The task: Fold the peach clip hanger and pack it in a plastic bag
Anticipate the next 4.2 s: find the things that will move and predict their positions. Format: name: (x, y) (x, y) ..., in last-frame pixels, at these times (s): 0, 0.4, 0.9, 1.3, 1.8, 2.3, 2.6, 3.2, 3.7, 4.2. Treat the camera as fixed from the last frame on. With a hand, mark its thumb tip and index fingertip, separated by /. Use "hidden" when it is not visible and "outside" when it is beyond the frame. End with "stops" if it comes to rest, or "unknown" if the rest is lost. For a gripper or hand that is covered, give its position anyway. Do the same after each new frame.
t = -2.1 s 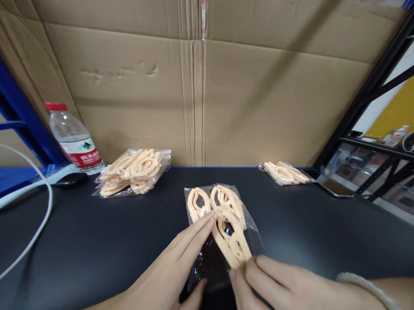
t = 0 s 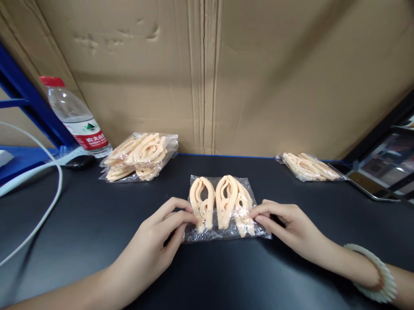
folded peach clip hanger: (226, 201) (226, 201) (232, 223) (250, 283) (256, 309) (250, 308) (249, 308) outside outside (265, 297)
clear plastic bag of peach hangers: (224, 209) (223, 209) (229, 235) (245, 304) outside outside outside outside outside outside
left hand: (185, 220)/(200, 224) (184, 245)/(196, 238) (176, 267)/(191, 276) unknown
right hand: (257, 217)/(251, 221) (266, 234)/(259, 224) (285, 263)/(279, 271) outside outside outside outside outside outside outside

